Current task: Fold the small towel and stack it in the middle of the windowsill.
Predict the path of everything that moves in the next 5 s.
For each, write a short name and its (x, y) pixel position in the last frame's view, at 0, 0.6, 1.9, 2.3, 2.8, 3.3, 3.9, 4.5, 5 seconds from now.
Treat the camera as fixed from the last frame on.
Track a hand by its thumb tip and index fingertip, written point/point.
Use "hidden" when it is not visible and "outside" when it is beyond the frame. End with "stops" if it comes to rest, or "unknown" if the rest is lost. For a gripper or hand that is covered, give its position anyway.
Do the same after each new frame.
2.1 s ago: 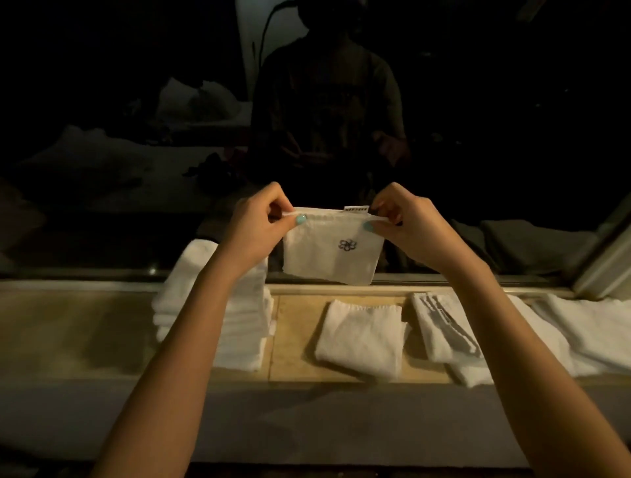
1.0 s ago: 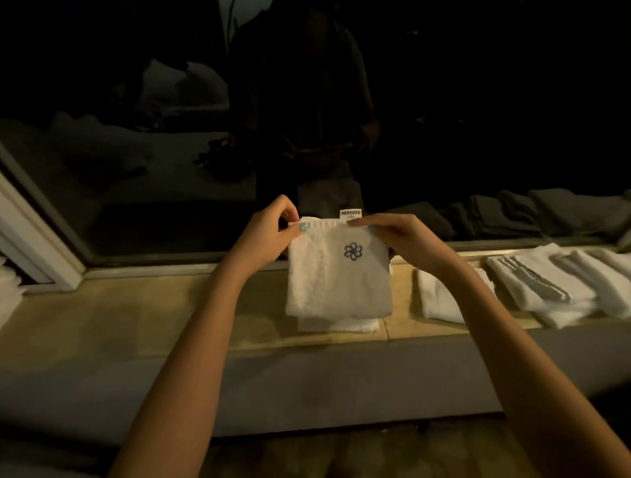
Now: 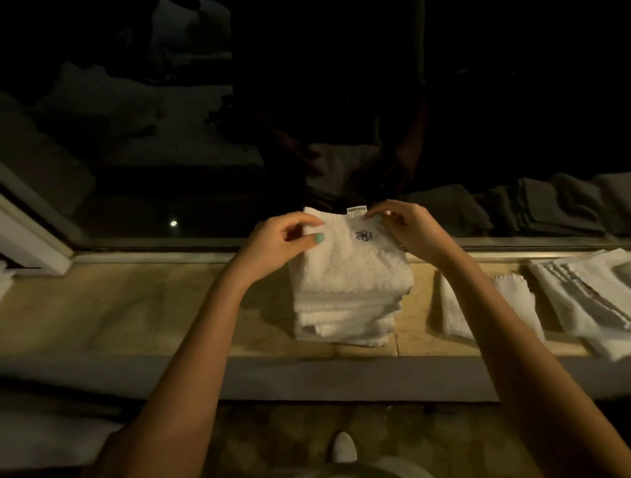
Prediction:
white towel with blue flower: (353, 252) (350, 246) (331, 242) stops
white towel with stitched hem and small emblem: (498, 306) (498, 306) (489, 311) (489, 311) (492, 276) (508, 299) (522, 297) (578, 296) (602, 274)
left hand: (319, 237)/(323, 223) (319, 246)/(319, 222) (464, 292)/(448, 278) (479, 300)/(457, 286) (472, 264)/(456, 254) (495, 297)/(488, 280) (500, 277)/(488, 266) (530, 251)/(552, 237) (558, 195)/(566, 194)
right hand: (380, 213)/(366, 216) (370, 256)/(367, 214) (523, 301)/(518, 285) (514, 301)/(517, 277) (524, 262)/(522, 240) (521, 282)/(527, 233) (546, 286)/(533, 264) (608, 267)/(608, 252) outside

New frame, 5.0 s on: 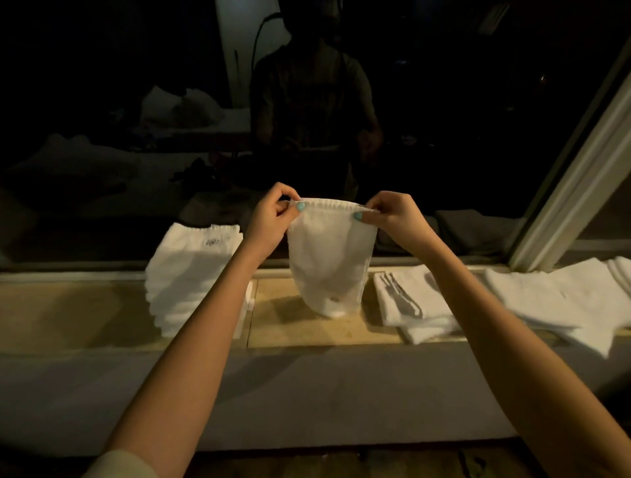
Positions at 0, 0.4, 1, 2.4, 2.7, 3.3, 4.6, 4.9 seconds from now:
white towel with stitched hem and small emblem: (331, 254) (336, 202) (335, 335) (314, 332) (307, 323) (313, 296) (188, 243) (194, 250)
left hand: (302, 205)/(301, 202) (304, 133)/(300, 132) (305, 302)/(309, 299) (301, 297)/(300, 296) (297, 286)/(297, 285) (287, 270)/(288, 267) (156, 207)/(157, 204) (158, 246)/(160, 226)
right hand: (354, 213)/(363, 215) (362, 138)/(370, 131) (357, 306)/(356, 305) (335, 318)/(335, 309) (333, 308)/(333, 317) (339, 283)/(343, 289) (212, 211)/(219, 209) (225, 226)/(229, 221)

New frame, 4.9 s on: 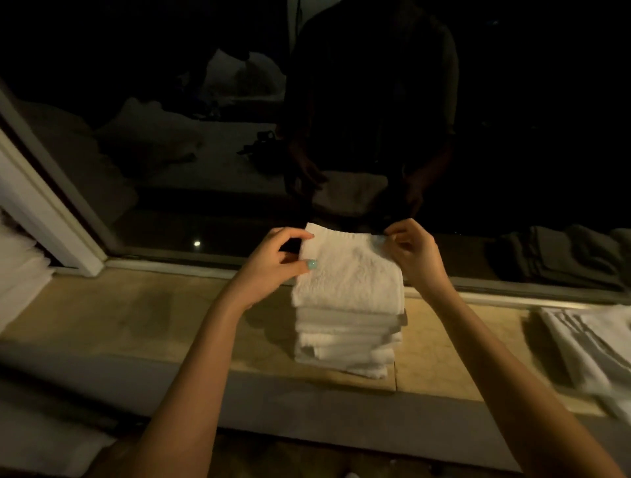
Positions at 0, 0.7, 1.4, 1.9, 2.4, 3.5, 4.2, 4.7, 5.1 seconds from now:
white towel with stitched hem and small emblem: (350, 270) (350, 253) (347, 268) (354, 273) (354, 273) (354, 273) (354, 273) (354, 273) (350, 265)
tall stack of folded white towels: (347, 339) (347, 339) (347, 339) (346, 330) (350, 334) (348, 325) (353, 324) (348, 330) (339, 329)
left hand: (311, 262)/(314, 237) (320, 251)/(323, 226) (307, 277)/(301, 255) (303, 308)/(299, 296) (309, 306)/(302, 299) (319, 344)/(306, 332) (309, 347)/(306, 331) (301, 322)/(290, 301) (322, 306)/(307, 266)
right hand: (382, 239)/(385, 232) (377, 255)/(377, 230) (378, 271)/(384, 249) (385, 313)/(390, 296) (394, 312)/(394, 310) (389, 335)/(397, 326) (401, 337)/(400, 337) (410, 327)/(396, 317) (389, 294)/(402, 257)

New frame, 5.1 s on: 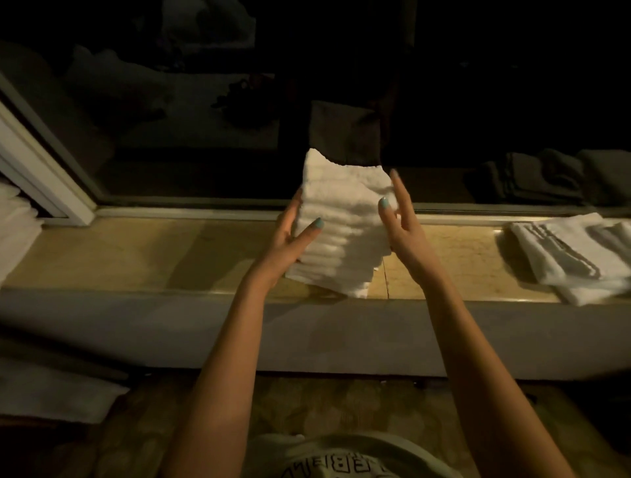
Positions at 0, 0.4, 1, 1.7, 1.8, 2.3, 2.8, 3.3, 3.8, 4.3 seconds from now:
left hand: (322, 219)/(304, 185) (320, 214)/(310, 184) (306, 222)/(301, 197) (296, 262)/(288, 251) (296, 267)/(288, 259) (298, 266)/(294, 264) (306, 276)/(304, 275) (309, 283)/(305, 278) (304, 282)/(301, 277) (307, 255)/(303, 252)
right hand: (382, 203)/(393, 171) (371, 211)/(378, 196) (348, 221)/(359, 208) (348, 263)/(367, 249) (346, 271)/(363, 262) (354, 283)/(363, 282) (376, 279)/(377, 276) (377, 276)/(382, 271) (382, 271)/(383, 272) (383, 261)/(387, 254)

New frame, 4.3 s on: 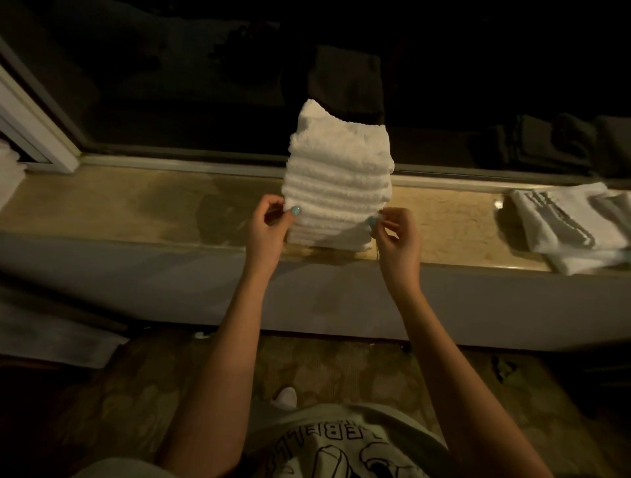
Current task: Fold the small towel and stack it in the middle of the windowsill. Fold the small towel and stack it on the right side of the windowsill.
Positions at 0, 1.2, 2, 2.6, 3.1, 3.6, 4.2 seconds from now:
white towel with stitched hem and small emblem: (341, 141) (336, 143) (326, 150) stops
left hand: (295, 210)/(291, 207) (307, 184)/(284, 158) (305, 153)/(293, 165) (316, 159)/(307, 136) (398, 128)/(396, 106) (590, 193)/(588, 178) outside
right hand: (373, 219)/(376, 213) (376, 181)/(377, 171) (329, 156)/(328, 137) (352, 157)/(356, 137) (435, 171)/(447, 151) outside outside

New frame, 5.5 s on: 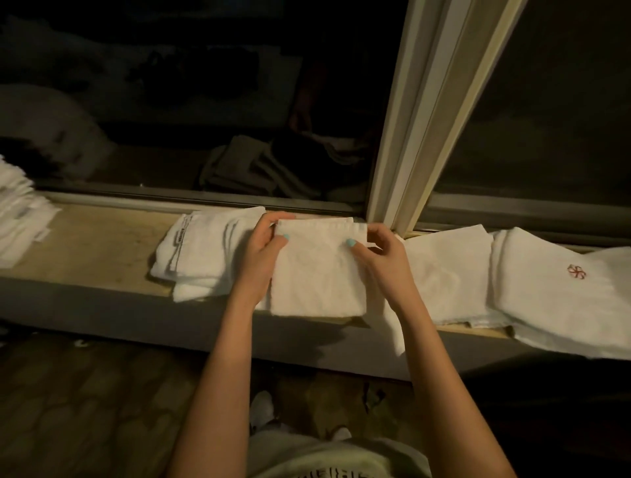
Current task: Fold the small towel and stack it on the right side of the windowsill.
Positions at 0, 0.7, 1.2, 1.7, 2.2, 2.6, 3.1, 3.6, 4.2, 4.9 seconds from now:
plain white folded towel: (319, 267) (321, 283) (312, 245) (326, 254) (294, 214) (272, 257) (272, 254) (268, 256) (220, 195) (209, 219)
white towel with dark emblem: (243, 241) (243, 241) (250, 272) (260, 265) (264, 273) (259, 302) (265, 303) (266, 306) (222, 260) (205, 265)
white towel with gray stripes: (199, 246) (199, 246) (199, 246) (199, 246) (199, 246) (199, 246) (199, 246) (199, 246) (206, 259) (215, 273)
left hand: (287, 238)/(294, 219) (302, 241)/(296, 240) (252, 215)/(249, 204) (248, 228)/(240, 233) (230, 220)/(231, 217) (239, 242)/(238, 221) (250, 243)/(242, 245) (256, 249)/(247, 234) (191, 179)/(188, 156) (188, 206)/(184, 198)
right hand: (350, 237)/(355, 226) (338, 255)/(345, 242) (325, 223)/(335, 212) (343, 249)/(345, 216) (310, 213)/(309, 169) (290, 254)/(286, 224) (293, 251)/(292, 218) (290, 257)/(291, 233) (252, 199)/(275, 188) (226, 219)/(241, 191)

